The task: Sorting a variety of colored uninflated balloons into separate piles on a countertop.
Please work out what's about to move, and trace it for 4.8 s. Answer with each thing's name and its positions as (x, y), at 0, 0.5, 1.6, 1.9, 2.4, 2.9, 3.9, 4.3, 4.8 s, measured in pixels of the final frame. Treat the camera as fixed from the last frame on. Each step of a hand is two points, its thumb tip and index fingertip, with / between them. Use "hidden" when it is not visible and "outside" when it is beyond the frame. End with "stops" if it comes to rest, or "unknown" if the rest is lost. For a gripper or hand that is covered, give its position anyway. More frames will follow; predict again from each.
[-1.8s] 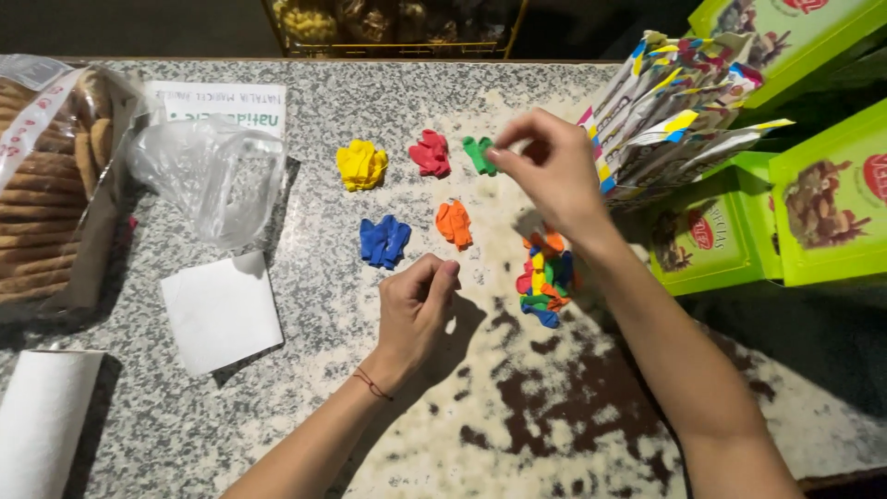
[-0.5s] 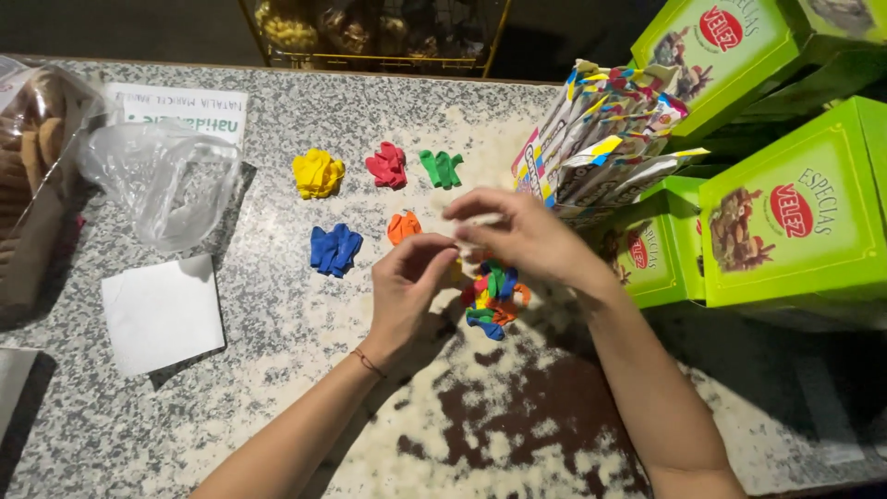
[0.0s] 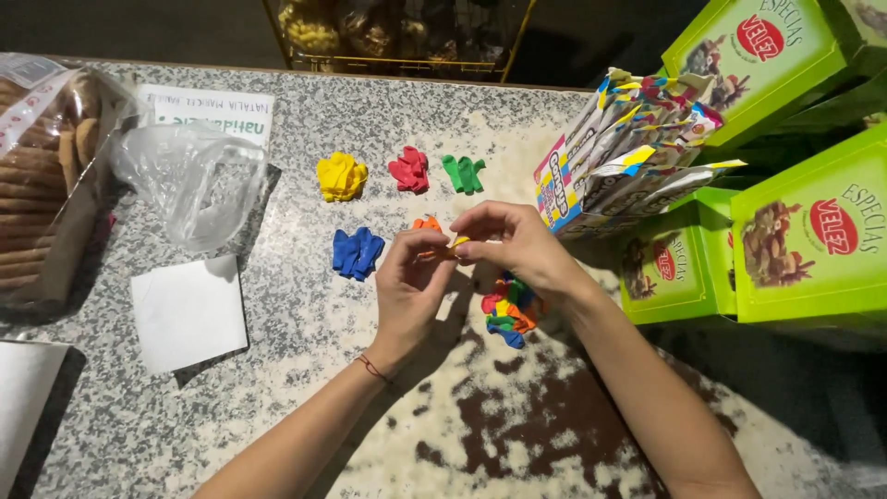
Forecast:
yellow balloon: (460, 243) (454, 242) (474, 238) (468, 244) (374, 175) (338, 162) hidden hidden hidden
orange balloon: hidden hidden hidden hidden hidden hidden (520, 246) (504, 258) (486, 247)
left hand: (456, 255)/(448, 242) (465, 254)/(462, 250) (473, 264)/(469, 270) (477, 264)/(469, 272) (434, 245)/(452, 277) (423, 243)/(452, 279) (427, 244)/(450, 253) (440, 247)/(446, 238) (469, 258)/(468, 244)
right hand: (456, 253)/(456, 225) (454, 251)/(447, 236) (474, 210)/(476, 205) (459, 219)/(466, 213) (361, 167)/(366, 155) (337, 168)/(338, 145) (518, 260)/(522, 250) (508, 244)/(514, 246) (475, 270)/(464, 237)

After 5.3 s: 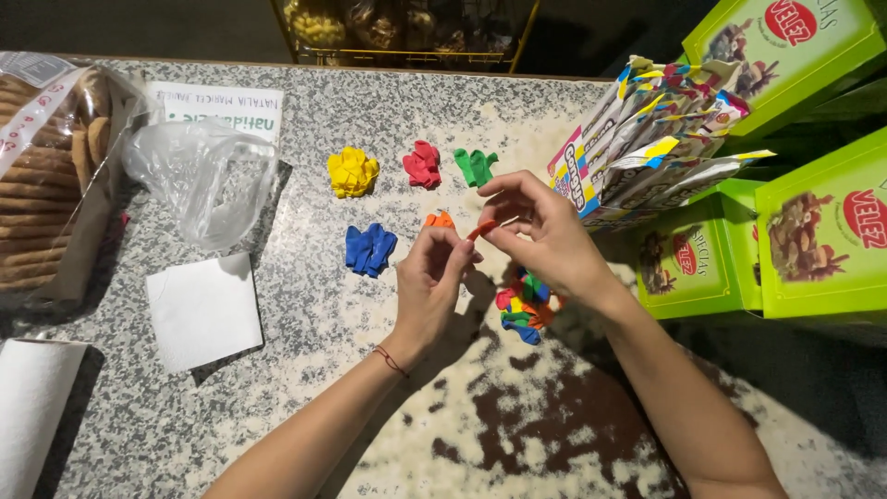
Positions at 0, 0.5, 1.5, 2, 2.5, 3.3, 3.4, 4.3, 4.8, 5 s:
orange balloon: (481, 230) (471, 233) (470, 236) (461, 232) (461, 243) (464, 221) (468, 233) (477, 236) (474, 242) (478, 232)
right hand: (486, 236)/(481, 187) (470, 242)/(458, 229) (473, 226)/(468, 228) (465, 230)/(459, 233) (464, 245)/(460, 241) (462, 243)/(461, 219) (461, 252)/(461, 231) (479, 220)/(506, 214) (479, 226)/(519, 230) (489, 226)/(515, 220)

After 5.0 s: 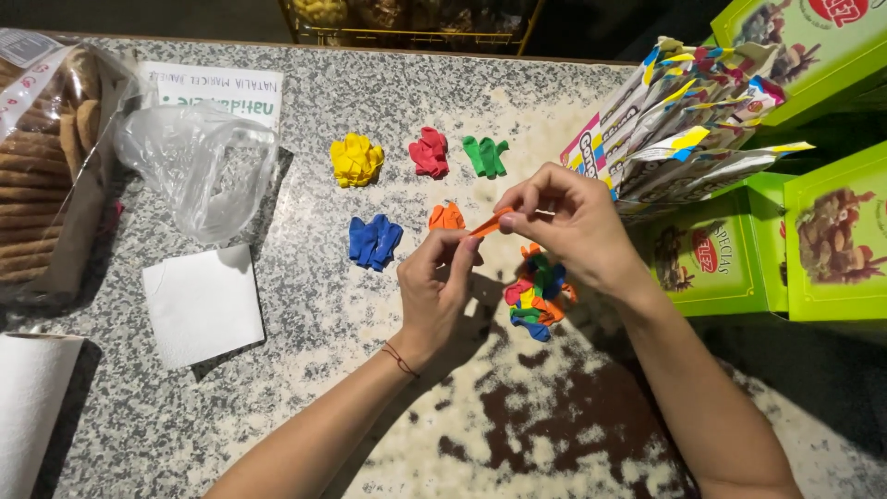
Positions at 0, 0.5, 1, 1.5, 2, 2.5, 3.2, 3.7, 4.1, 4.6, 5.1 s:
orange balloon: (488, 226) (493, 208) (448, 223) hidden hidden hidden hidden hidden hidden hidden hidden
left hand: (471, 240)/(478, 246) (467, 243)/(468, 244) (536, 334)/(500, 337) (523, 305)/(492, 329) (476, 245)/(485, 286) (479, 246)/(488, 286) (515, 271)/(514, 246) (499, 251)/(509, 255) (503, 258)/(505, 252) (498, 257)/(501, 269) (491, 249)/(498, 255)
right hand: (500, 220)/(527, 214) (505, 200)/(523, 182) (449, 234)/(445, 204) (514, 227)/(508, 219) (535, 268)/(548, 267) (539, 276)/(548, 271) (512, 247)/(505, 238) (485, 263)/(480, 244) (492, 248)/(489, 245) (502, 220)/(507, 220) (492, 227)/(500, 220)

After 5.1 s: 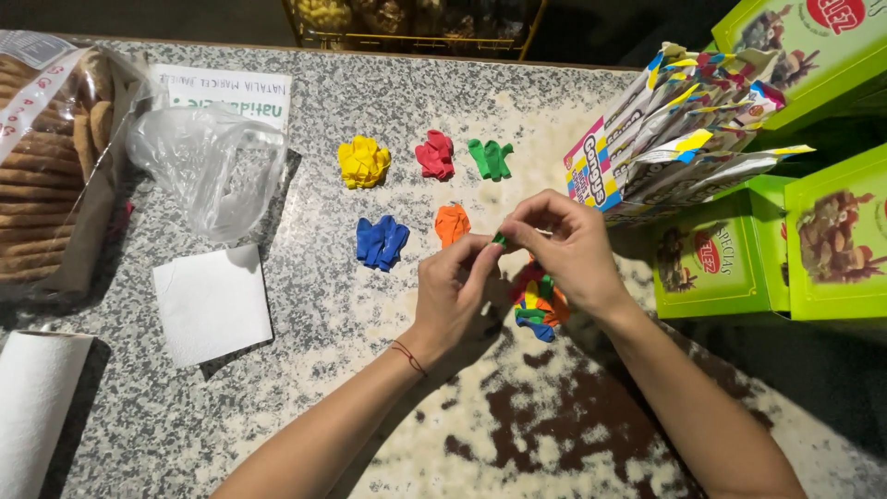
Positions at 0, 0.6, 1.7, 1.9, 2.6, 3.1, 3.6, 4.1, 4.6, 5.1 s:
green balloon: (500, 238) (515, 232) hidden hidden (521, 235) (513, 222) (506, 220) (491, 160) hidden hidden
left hand: (497, 249)/(504, 255) (501, 251)/(504, 261) (503, 252)/(507, 257) (503, 251)/(506, 257) (503, 253)/(505, 260) (494, 243)/(495, 253) (485, 241)/(489, 250) stops
right hand: (500, 227)/(507, 220) (501, 224)/(507, 221) (502, 248)/(498, 230) (508, 254)/(508, 244) (517, 239)/(517, 231) (525, 202)/(508, 210) (516, 225)/(507, 214) (492, 163)/(488, 148) (519, 206)/(514, 191) (550, 259)/(552, 258)

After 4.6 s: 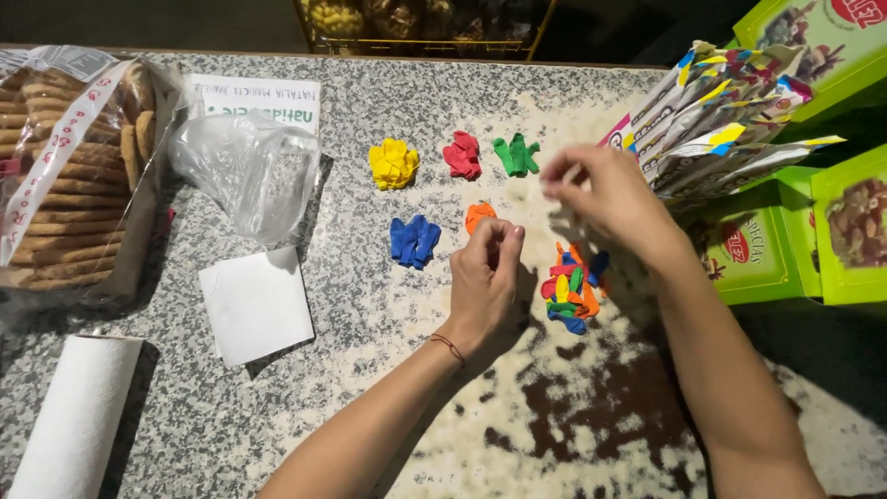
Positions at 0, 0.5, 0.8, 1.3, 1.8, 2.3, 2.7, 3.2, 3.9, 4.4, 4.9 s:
orange balloon: hidden hidden (566, 246) (540, 227) (563, 219) (535, 227) (530, 234) (528, 236) (523, 238) (533, 236) (532, 232)
left hand: (520, 234)/(518, 249) (523, 234)/(520, 248) (537, 240)/(529, 245) (547, 248)/(547, 252) (553, 255)/(554, 266) (520, 238)/(527, 239) (533, 240)/(531, 244) (533, 239)/(531, 240) (522, 241)/(518, 257) (532, 240)/(525, 242) (549, 246)/(536, 238)
right hand: (549, 203)/(543, 189) (577, 254)/(579, 253) (574, 241)/(572, 229) (540, 240)/(540, 207) (593, 169)/(637, 191) (545, 218)/(556, 206) (522, 250)/(515, 225) (530, 242)/(527, 229) stops

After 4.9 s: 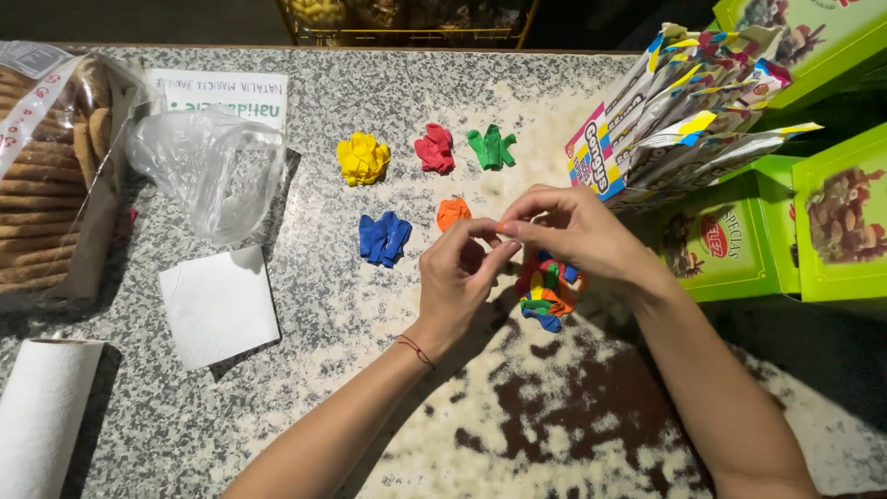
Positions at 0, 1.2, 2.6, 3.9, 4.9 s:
green balloon: hidden hidden hidden (513, 243) (492, 239)
left hand: (518, 244)/(505, 235) (498, 240)/(495, 255) (512, 259)/(501, 291) (521, 252)/(523, 235) (500, 238)/(509, 240)
right hand: (503, 238)/(497, 233) (496, 233)/(483, 229) (545, 241)/(546, 227) (517, 245)/(511, 233) (496, 231)/(493, 226)

